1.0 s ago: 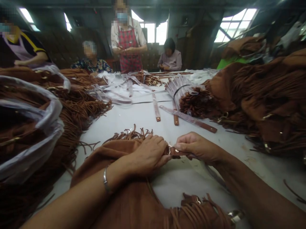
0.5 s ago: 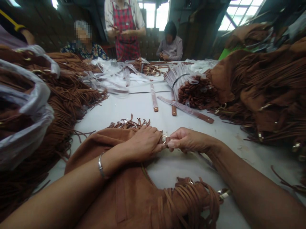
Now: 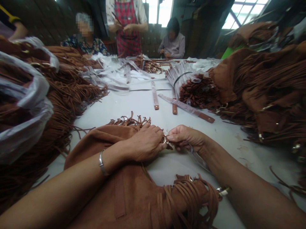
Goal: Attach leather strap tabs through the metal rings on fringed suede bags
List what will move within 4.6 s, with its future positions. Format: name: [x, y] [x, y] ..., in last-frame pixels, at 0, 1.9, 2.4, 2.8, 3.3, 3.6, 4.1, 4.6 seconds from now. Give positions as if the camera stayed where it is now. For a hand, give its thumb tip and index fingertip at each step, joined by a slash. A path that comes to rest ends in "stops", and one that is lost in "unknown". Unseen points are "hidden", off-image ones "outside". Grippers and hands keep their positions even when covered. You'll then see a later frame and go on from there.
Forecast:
brown fringed suede bag: [131, 188] [99, 211] stops
leather strap in plastic sleeve: [197, 157] [178, 120] [152, 151] [134, 177] [135, 116] [136, 122] [160, 127] [180, 124]
left hand: [167, 144]/[161, 143] [186, 129]/[188, 134] [159, 110]/[164, 115] unknown

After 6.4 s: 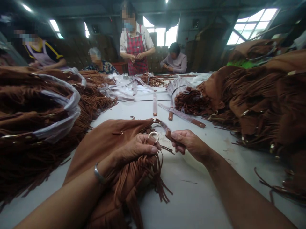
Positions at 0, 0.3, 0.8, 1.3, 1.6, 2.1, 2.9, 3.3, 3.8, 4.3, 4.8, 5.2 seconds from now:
brown fringed suede bag: [115, 169] [113, 160] [113, 165] [109, 163] [110, 169] [113, 165] [109, 169] [110, 160] [111, 150] [110, 151] [112, 164] [111, 165]
leather strap in plastic sleeve: [165, 128] [164, 132] [163, 130] [161, 135] [162, 134] [165, 133] [169, 130] [173, 131] [172, 128] [175, 131] [173, 131] [171, 131]
left hand: [159, 151]/[159, 149] [157, 151]/[157, 150] [162, 159]/[162, 157] [165, 168]/[168, 159] [162, 159]/[160, 154] [162, 161]/[162, 154] [164, 156]/[165, 143] [167, 158]/[167, 146] [164, 155]/[164, 147] [165, 157]/[167, 153] [164, 155]/[161, 152] [166, 159]/[161, 156]
right hand: [169, 133]/[172, 145] [169, 127]/[168, 139] [162, 136]/[165, 144] [161, 146]/[168, 153] [162, 140]/[163, 147] [165, 146]/[164, 148] [169, 139]/[169, 146] [166, 144]/[167, 149] [167, 148]/[168, 149] [168, 151]/[173, 154] [170, 145]/[173, 148] [168, 139]/[172, 150]

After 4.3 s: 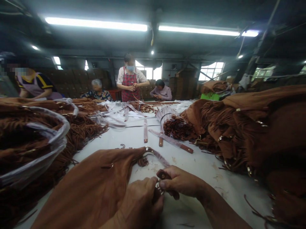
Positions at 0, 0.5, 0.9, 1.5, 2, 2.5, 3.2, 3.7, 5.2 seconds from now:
brown fringed suede bag: [96, 194] [92, 212] [90, 214] [91, 219] [90, 223] [94, 198] [93, 197] [94, 197] [88, 216]
leather strap in plastic sleeve: [163, 162] [162, 160] [160, 161] [159, 164] [158, 166] [156, 158] [154, 158] [155, 158] [157, 164]
left hand: [156, 193]/[158, 187] [154, 190]/[152, 186] [156, 195]/[152, 192] [159, 201]/[155, 195] [157, 201]/[155, 191] [152, 188]/[155, 181] [152, 188]/[153, 182] [151, 187]/[150, 186] [161, 203]/[157, 199]
right hand: [158, 186]/[163, 188] [160, 177]/[163, 180] [157, 171]/[162, 183] [159, 177]/[167, 188] [158, 182]/[169, 192] [151, 178]/[155, 184] [151, 174]/[154, 182] [151, 177]/[156, 181] [159, 177]/[169, 187]

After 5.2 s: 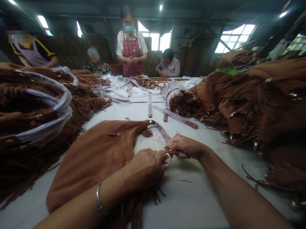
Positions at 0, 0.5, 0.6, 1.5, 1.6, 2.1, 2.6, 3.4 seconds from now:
brown fringed suede bag: [103, 169] [102, 171] [102, 172] [106, 155] [107, 154] [107, 154] [106, 152] [104, 160]
left hand: [167, 165]/[163, 161] [169, 169]/[167, 163] [168, 170]/[166, 164] [165, 163]/[165, 158] [165, 163]/[165, 158] [162, 163]/[164, 157] [163, 161]/[165, 157] [158, 152]/[154, 149]
right hand: [166, 145]/[175, 153] [169, 152]/[177, 161] [170, 156]/[176, 164] [170, 151]/[174, 158] [171, 153]/[175, 159] [172, 154]/[176, 158] [175, 152]/[179, 158] [164, 147]/[168, 157]

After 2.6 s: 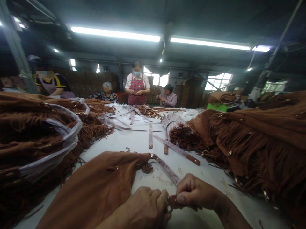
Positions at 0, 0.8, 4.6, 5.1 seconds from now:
brown fringed suede bag: [101, 194] [92, 208] hidden [54, 93]
brown fringed suede bag: [268, 134] [268, 134] outside outside
left hand: [164, 210]/[166, 205] [158, 197]/[154, 193] unknown
right hand: [177, 199]/[182, 207] [165, 191]/[169, 204] [303, 145]/outside outside

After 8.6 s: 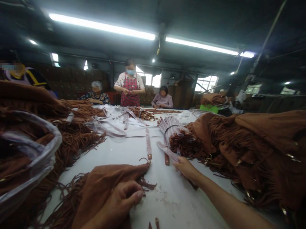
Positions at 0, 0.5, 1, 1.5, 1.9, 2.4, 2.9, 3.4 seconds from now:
leather strap in plastic sleeve: [176, 162] [124, 205] outside [131, 226] outside [156, 184] [166, 211] [186, 212]
left hand: [142, 189]/[142, 191] [116, 163]/[116, 169] [109, 166]/[105, 187] [130, 186]/[132, 207] [143, 200]/outside [147, 209]/[148, 208] [164, 211]/[153, 226] [143, 164]/[139, 162]
right hand: [175, 163]/[173, 164] outside outside outside [125, 178]/[125, 175] [156, 191]/[152, 192] [155, 211]/[165, 220] [151, 214]/[154, 212]

